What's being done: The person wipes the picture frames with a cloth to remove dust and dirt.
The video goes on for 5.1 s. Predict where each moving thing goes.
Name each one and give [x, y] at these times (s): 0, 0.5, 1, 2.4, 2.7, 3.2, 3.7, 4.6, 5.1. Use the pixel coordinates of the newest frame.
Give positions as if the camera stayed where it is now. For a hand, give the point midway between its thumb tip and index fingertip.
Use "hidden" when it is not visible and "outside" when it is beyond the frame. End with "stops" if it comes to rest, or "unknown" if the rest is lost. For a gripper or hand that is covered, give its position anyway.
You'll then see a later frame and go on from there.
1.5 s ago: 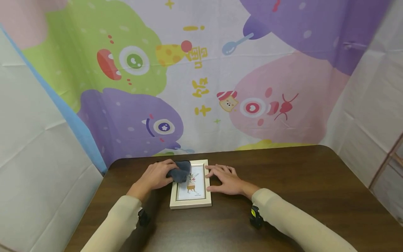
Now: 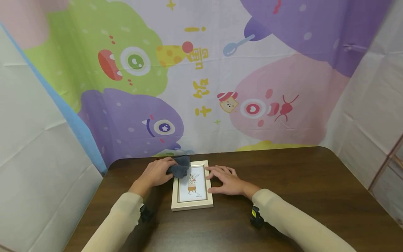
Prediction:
dark gray cloth: [178, 167] [177, 175] [176, 187] [177, 185] [178, 176] [177, 170] [170, 161] [161, 164] [168, 167]
left hand: [175, 168] [173, 175] [172, 189] [173, 185] [174, 177] [174, 169] [166, 159] [159, 157] [169, 159]

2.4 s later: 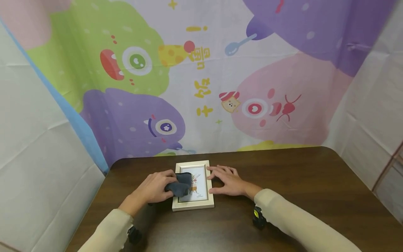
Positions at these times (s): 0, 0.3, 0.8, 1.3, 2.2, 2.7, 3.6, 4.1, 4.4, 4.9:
dark gray cloth: [179, 185] [179, 175] [179, 169] [171, 161] [162, 163] [169, 167] [170, 169] [170, 174] [169, 180] [166, 191]
left hand: [174, 185] [175, 176] [176, 169] [167, 159] [160, 157] [170, 158] [172, 160] [172, 167] [171, 173] [170, 185]

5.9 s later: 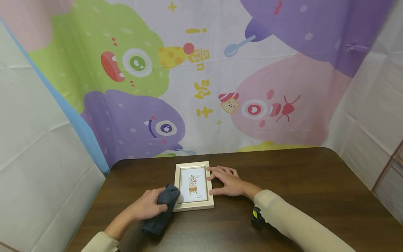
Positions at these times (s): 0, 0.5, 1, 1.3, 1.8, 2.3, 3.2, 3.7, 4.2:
dark gray cloth: [163, 209] [164, 204] [166, 195] [167, 188] [169, 178] [169, 177] [167, 191] [165, 201] [164, 207]
left hand: [169, 199] [170, 192] [171, 181] [171, 173] [172, 166] [172, 166] [170, 176] [170, 186] [171, 190]

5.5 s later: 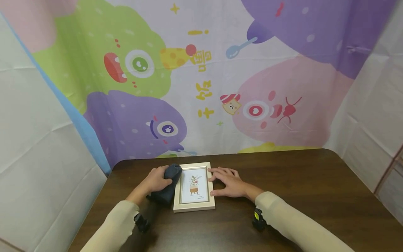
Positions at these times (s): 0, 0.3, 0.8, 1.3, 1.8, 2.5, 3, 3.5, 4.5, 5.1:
dark gray cloth: [168, 184] [169, 178] [169, 177] [167, 179] [164, 177] [161, 187] [166, 204] [173, 206] [192, 203] [205, 204]
left hand: [171, 171] [171, 166] [171, 164] [169, 166] [165, 167] [163, 179] [168, 199] [174, 204] [191, 206] [204, 205]

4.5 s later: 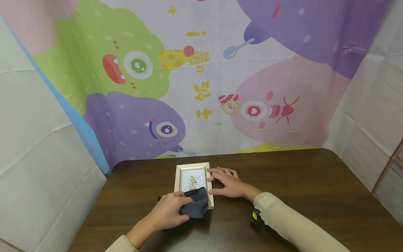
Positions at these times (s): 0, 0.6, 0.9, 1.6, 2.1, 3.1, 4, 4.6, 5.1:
dark gray cloth: [191, 203] [204, 204] [204, 204] [190, 205] [179, 204] [189, 208] [204, 208] [195, 208] [183, 207]
left hand: [190, 206] [203, 205] [203, 206] [188, 207] [176, 206] [188, 212] [205, 213] [197, 212] [184, 209]

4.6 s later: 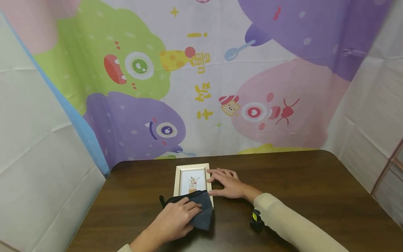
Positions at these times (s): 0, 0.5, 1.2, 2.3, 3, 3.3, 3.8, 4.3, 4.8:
dark gray cloth: [195, 209] [183, 208] [174, 207] [171, 221] [173, 221] [175, 221] [182, 221] [194, 221] [203, 219]
left hand: [196, 213] [184, 210] [172, 210] [174, 208] [177, 206] [180, 206] [187, 206] [196, 206] [205, 205]

